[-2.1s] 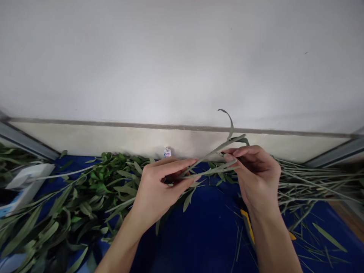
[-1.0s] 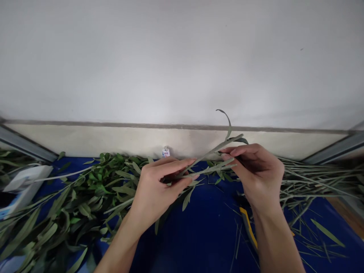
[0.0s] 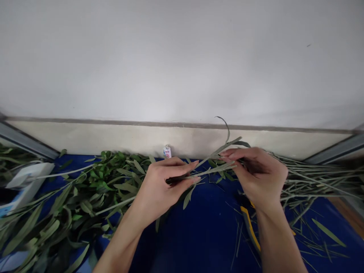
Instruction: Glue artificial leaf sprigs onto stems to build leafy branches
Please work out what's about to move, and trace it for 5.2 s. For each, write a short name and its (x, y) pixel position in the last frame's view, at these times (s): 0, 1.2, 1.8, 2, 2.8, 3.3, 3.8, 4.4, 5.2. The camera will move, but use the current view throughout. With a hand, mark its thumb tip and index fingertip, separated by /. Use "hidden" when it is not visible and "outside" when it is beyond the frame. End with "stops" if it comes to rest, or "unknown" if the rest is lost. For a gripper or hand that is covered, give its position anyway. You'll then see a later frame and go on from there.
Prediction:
forked artificial stem with leaves: (199, 165) (199, 163) (190, 161) (185, 158) (189, 160) (186, 160) (179, 157) (186, 159) (178, 156)
narrow green artificial leaf: (230, 158) (231, 157) (222, 154) (219, 154) (220, 149) (226, 155) (218, 155) (219, 156) (214, 150)
left hand: (197, 176)/(204, 166) (196, 173)/(200, 160) (187, 166)/(190, 157) (181, 163)/(185, 159) (185, 168)/(189, 163) (184, 167)/(186, 166) (179, 160)/(183, 159) (182, 166)/(187, 164) (176, 160)/(179, 158)
right hand: (226, 158)/(230, 159) (224, 157)/(235, 159) (222, 157)/(227, 156) (221, 157)/(224, 156) (217, 153)/(222, 150) (218, 156)/(218, 154) (215, 160)/(216, 153) (214, 155)/(222, 157) (224, 157)/(225, 154)

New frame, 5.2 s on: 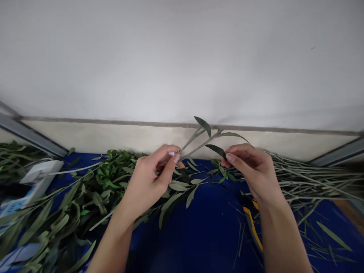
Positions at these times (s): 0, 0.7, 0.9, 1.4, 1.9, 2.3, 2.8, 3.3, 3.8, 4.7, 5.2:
forked artificial stem with leaves: (182, 155) (173, 149) (181, 150) (172, 155) (130, 153) (116, 159) (125, 157) (141, 147) (171, 149) (164, 151) (180, 154)
small white and blue glue tube: (172, 153) (172, 153) (172, 153) (172, 153) (172, 153) (168, 157) (168, 153) (225, 155) (222, 159) (217, 161) (217, 159)
narrow green artificial leaf: (217, 150) (211, 139) (217, 142) (202, 150) (166, 147) (154, 152) (158, 149) (183, 127) (207, 135) (193, 125) (191, 118)
left hand: (181, 159)/(183, 157) (171, 153)/(173, 147) (179, 157)/(181, 151) (164, 162)/(167, 155) (127, 155)/(132, 155) (113, 161)/(123, 160) (122, 160)/(129, 160) (145, 158)/(150, 155) (171, 157)/(180, 153) (170, 158)/(161, 137) (176, 162)/(180, 152)
right hand: (227, 157)/(228, 154) (258, 158)/(257, 159) (263, 157)/(262, 167) (215, 174)/(214, 176) (179, 158)/(186, 164) (169, 157)/(174, 160) (169, 150)/(173, 157) (223, 150)/(231, 151) (215, 163)/(217, 154) (208, 161)/(210, 155) (209, 159)/(211, 153)

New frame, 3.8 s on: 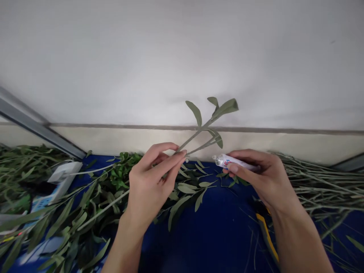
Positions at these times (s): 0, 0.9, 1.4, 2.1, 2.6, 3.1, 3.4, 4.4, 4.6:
forked artificial stem with leaves: (181, 151) (175, 153) (190, 156) (194, 158) stops
small white and blue glue tube: (233, 162) (229, 163) (229, 161) (229, 161) (228, 161) (228, 161) (229, 160) (226, 161) (226, 161)
narrow green artificial leaf: (217, 137) (203, 127) (200, 120) (209, 124) (209, 125) (210, 124) (207, 123) (210, 124) (210, 124)
left hand: (181, 159)/(189, 156) (180, 160)/(171, 139) (186, 164)/(190, 155) (189, 168)/(195, 157) stops
right hand: (225, 166)/(227, 157) (218, 164)/(220, 158) (219, 162)/(221, 155) (220, 163)/(223, 156) (221, 164)/(224, 156) (221, 165)/(224, 157) (223, 164)/(225, 158) (220, 166)/(224, 156) (220, 165)/(224, 155)

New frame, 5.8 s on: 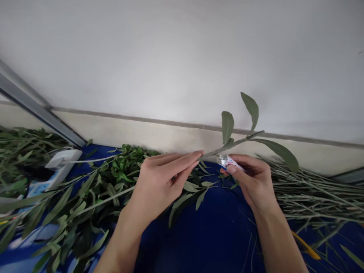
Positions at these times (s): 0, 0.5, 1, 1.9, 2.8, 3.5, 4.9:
forked artificial stem with leaves: (203, 157) (195, 152) (126, 132) (113, 143) (135, 142) (132, 141) (206, 159)
small white and blue glue tube: (230, 163) (227, 165) (214, 158) (178, 156) (180, 155) (181, 154) (185, 148)
narrow green artificial leaf: (227, 125) (216, 122) (160, 110) (146, 126) (169, 129) (165, 129) (233, 160)
left hand: (195, 163)/(205, 154) (186, 160)/(200, 151) (125, 140)/(127, 128) (111, 151)/(117, 139) (132, 150)/(136, 139) (130, 150)/(134, 138) (200, 165)/(210, 157)
right hand: (224, 167)/(227, 158) (220, 172)/(226, 159) (215, 162)/(220, 154) (180, 155)/(187, 155) (183, 158)/(191, 158) (181, 156)/(182, 159) (230, 184)/(228, 182)

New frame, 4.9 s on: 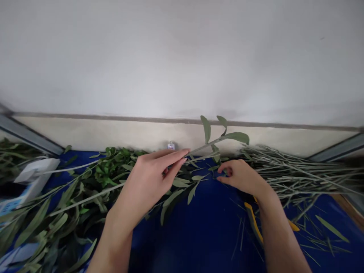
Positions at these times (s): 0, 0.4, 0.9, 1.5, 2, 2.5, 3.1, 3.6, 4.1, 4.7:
forked artificial stem with leaves: (190, 154) (191, 153) (180, 147) (184, 156) (189, 158) (189, 161) (187, 165) (188, 167) (187, 168) (188, 162)
narrow green artificial leaf: (216, 152) (218, 151) (210, 141) (203, 122) (212, 129) (212, 134) (210, 136) (215, 144) (213, 147) (216, 142)
narrow green artificial leaf: hidden (224, 170) (244, 169) (221, 160) (222, 158) (221, 160) (222, 163) (217, 162) (217, 162) (216, 158)
left hand: (184, 161)/(193, 151) (186, 160)/(192, 151) (177, 155)/(183, 146) (182, 160)/(185, 160) (184, 163)/(188, 164) (186, 165)/(189, 166) (187, 169)/(188, 172) (185, 168)/(188, 170) (183, 169)/(187, 172) (183, 171)/(189, 160)
right hand: (219, 176)/(218, 175) (217, 170)/(215, 173) (240, 152)/(239, 154) (210, 160)/(212, 154) (211, 157)/(211, 155) (210, 158)/(211, 158) (208, 162)/(207, 163) (207, 160)/(206, 162) (204, 161)/(204, 163) (205, 156)/(206, 158)

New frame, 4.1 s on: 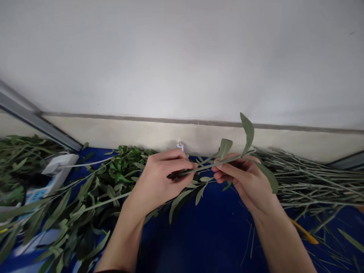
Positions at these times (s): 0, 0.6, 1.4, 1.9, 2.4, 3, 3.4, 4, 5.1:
forked artificial stem with leaves: (198, 168) (200, 163) (190, 161) (184, 154) (141, 143) (137, 147) (172, 150) (190, 153) (192, 154)
small white and blue glue tube: (180, 146) (180, 146) (180, 146) (180, 146) (180, 146) (183, 147) (214, 167) (222, 163) (223, 163)
narrow green artificial leaf: (225, 148) (229, 143) (225, 141) (222, 140) (179, 113) (172, 118) (218, 128) (238, 135) (241, 138)
narrow green artificial leaf: (229, 164) (228, 159) (227, 159) (221, 156) (185, 129) (180, 133) (220, 146) (239, 153) (242, 155)
left hand: (194, 169)/(198, 172) (194, 171)/(201, 160) (185, 164)/(188, 173) (181, 159)/(176, 173) (139, 150)/(144, 159) (137, 152)/(143, 163) (170, 156)/(174, 163) (190, 158)/(190, 167) (191, 160)/(191, 171)
right hand: (215, 162)/(215, 164) (217, 157)/(218, 160) (220, 157)/(219, 157) (224, 158)/(224, 159) (189, 157)/(193, 161) (176, 149)/(180, 149) (208, 168)/(207, 174) (215, 164)/(216, 173) (216, 166)/(214, 174)

